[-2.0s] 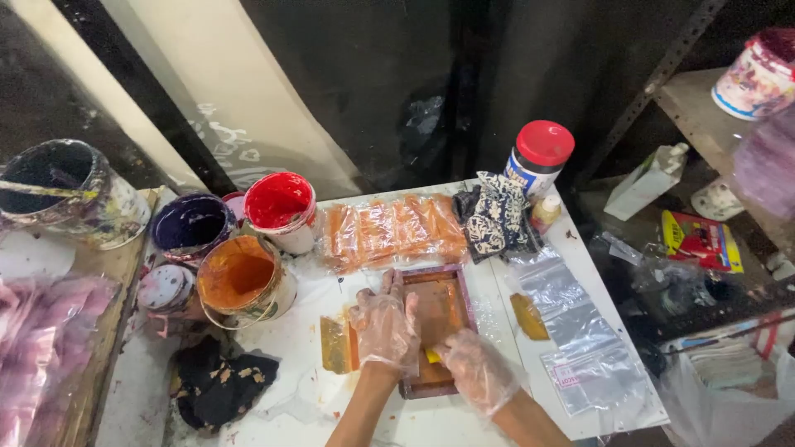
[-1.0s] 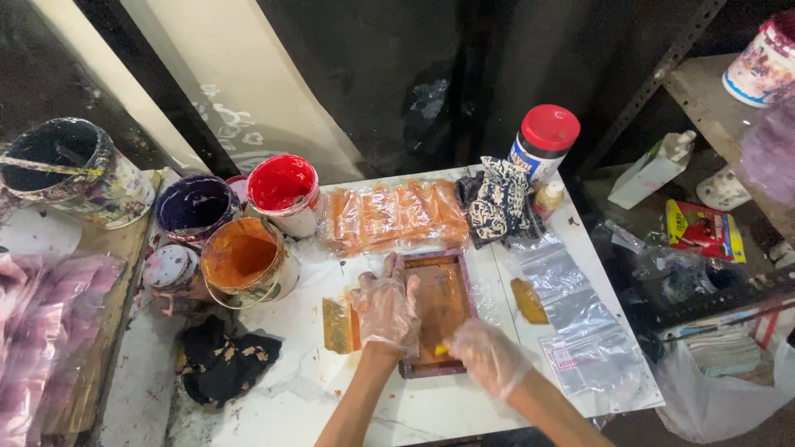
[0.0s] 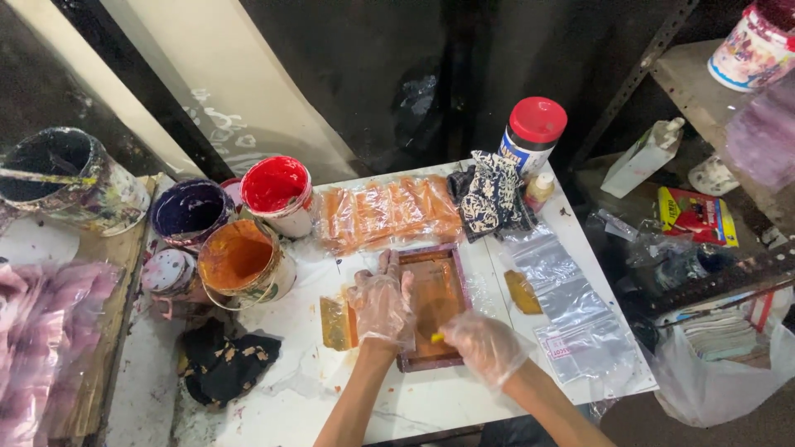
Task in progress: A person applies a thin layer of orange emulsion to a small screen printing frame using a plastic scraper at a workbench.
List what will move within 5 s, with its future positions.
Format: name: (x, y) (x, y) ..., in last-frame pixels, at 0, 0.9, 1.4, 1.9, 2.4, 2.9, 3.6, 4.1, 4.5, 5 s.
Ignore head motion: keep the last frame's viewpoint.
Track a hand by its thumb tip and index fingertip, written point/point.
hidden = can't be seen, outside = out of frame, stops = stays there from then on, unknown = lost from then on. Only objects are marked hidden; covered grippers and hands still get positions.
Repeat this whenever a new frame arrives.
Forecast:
yellow plastic scraper: (437, 337) (436, 346) (421, 286) (430, 357) (424, 280) (439, 325) (427, 281) (423, 301) (432, 343) (423, 301)
right hand: (476, 363)/(449, 342) (444, 347)/(447, 348) (425, 284)/(423, 281) (450, 341)/(451, 339) (436, 284)/(438, 282) (450, 328)/(452, 338) (442, 280)/(441, 277) (440, 315)/(444, 320) (450, 353)/(464, 365) (439, 295)/(442, 300)

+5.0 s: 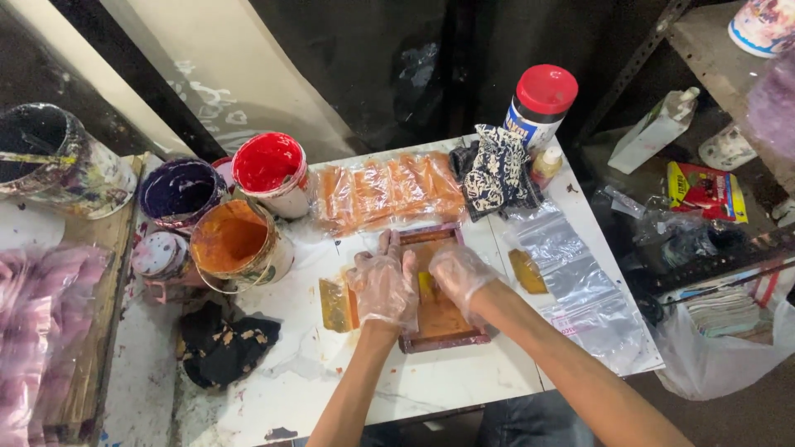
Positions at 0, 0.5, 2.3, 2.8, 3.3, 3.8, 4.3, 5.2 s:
small purple screen printing frame: (436, 287) (435, 286) (437, 288) (440, 291) (439, 285) (439, 286) (440, 284) (373, 233)
yellow plastic scraper: (425, 283) (422, 265) (436, 276) (419, 234) (424, 231) (424, 231) (424, 231) (339, 174)
left hand: (410, 256)/(395, 235) (409, 256)/(394, 235) (409, 253)/(396, 233) (410, 257)/(399, 229) (401, 262)/(387, 250) (412, 270)/(396, 287) (405, 272)/(396, 277) (328, 222)/(315, 216)
right hand: (442, 277)/(444, 281) (443, 283)/(444, 286) (450, 279)/(440, 283) (423, 225)/(421, 216) (525, 237)/(505, 199) (512, 243)/(490, 200) (506, 257)/(490, 201) (485, 231)/(472, 208)

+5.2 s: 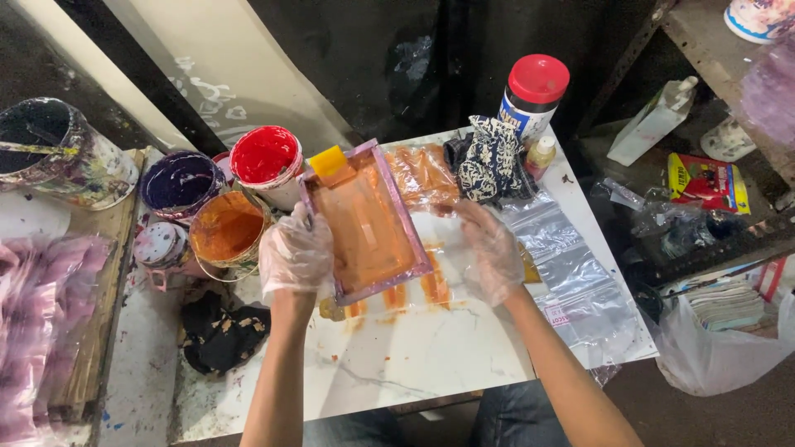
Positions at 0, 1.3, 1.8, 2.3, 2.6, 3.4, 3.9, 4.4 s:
small purple screen printing frame: (364, 223) (394, 213) (429, 237) (486, 259) (488, 259) (481, 231) (473, 255) (463, 274)
yellow plastic scraper: (330, 165) (369, 153) (412, 175) (487, 196) (489, 194) (509, 173) (485, 205) (473, 225)
left hand: (320, 212)/(308, 207) (353, 201)/(347, 200) (384, 218)/(379, 218) (451, 233)/(441, 244) (458, 232)/(443, 246) (441, 210)/(433, 214) (431, 241)/(419, 223) (426, 261)/(408, 237)
right hand: (473, 221)/(462, 200) (436, 241)/(431, 238) (491, 199)/(486, 192) (495, 182)/(493, 178) (494, 192)/(492, 179) (503, 178)/(515, 180) (481, 209)/(485, 198) (471, 224)/(473, 217)

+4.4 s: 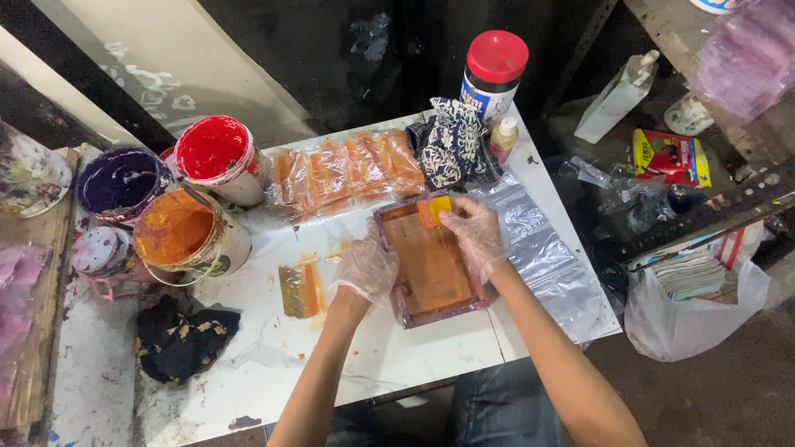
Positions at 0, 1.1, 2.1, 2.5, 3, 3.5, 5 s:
yellow plastic scraper: (435, 210) (438, 212) (442, 213) (441, 214) (433, 217) (412, 228) (411, 229)
left hand: (390, 249)/(372, 225) (394, 247)/(377, 221) (368, 239)/(369, 237) (414, 284)/(384, 221) (412, 305)/(386, 227) (404, 302)/(388, 224) (410, 297)/(388, 227)
right hand: (432, 209)/(434, 202) (435, 210)/(439, 199) (441, 209)/(448, 198) (440, 212)/(448, 200) (435, 217)/(440, 205) (421, 237)/(421, 232) (423, 237)/(420, 232)

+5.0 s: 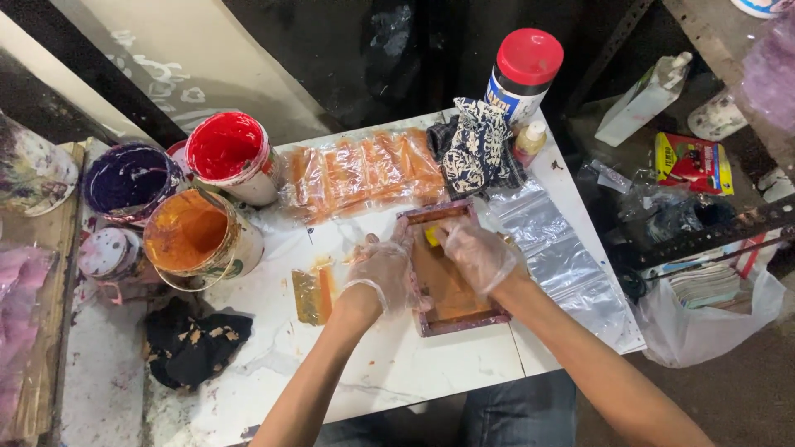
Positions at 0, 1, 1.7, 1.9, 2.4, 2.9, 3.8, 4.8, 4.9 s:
yellow plastic scraper: (434, 236) (458, 294) (440, 248) (441, 264) (454, 277) (461, 248) (440, 259) (443, 269) (448, 289)
left hand: (435, 310)/(412, 234) (418, 318)/(410, 240) (432, 320)/(411, 237) stops
right hand: (447, 245)/(443, 239) (457, 292)/(469, 297) (465, 263)/(470, 266) (465, 272)/(469, 279) (459, 290)/(465, 292) (455, 263)/(464, 267) (452, 276)/(455, 277) (466, 285)/(468, 282) (470, 297)/(470, 298)

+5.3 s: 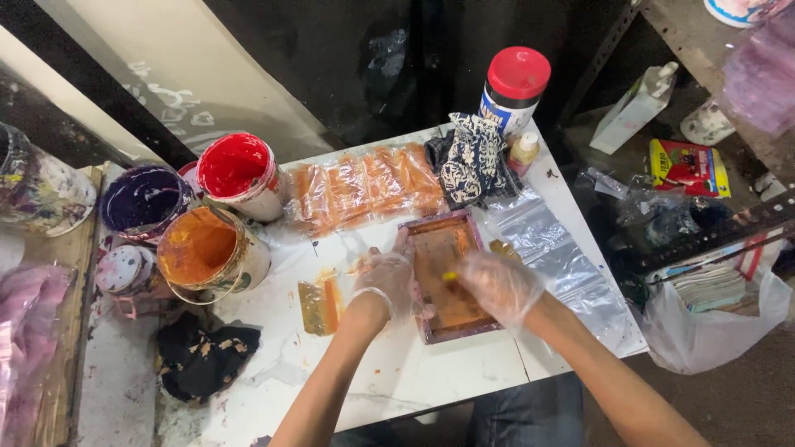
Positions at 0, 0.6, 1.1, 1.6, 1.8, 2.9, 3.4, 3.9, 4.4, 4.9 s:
yellow plastic scraper: (450, 276) (442, 258) (458, 301) (433, 240) (434, 245) (447, 292) (434, 247) (454, 314) (432, 234) (453, 300)
right hand: (456, 279)/(456, 286) (468, 275)/(471, 270) (478, 298)/(486, 306) (442, 243)/(447, 234) (455, 250)/(456, 249) (464, 281)/(469, 294) (457, 266)/(458, 270) (469, 311)/(475, 317) (446, 240)/(439, 236) (476, 302)/(459, 307)

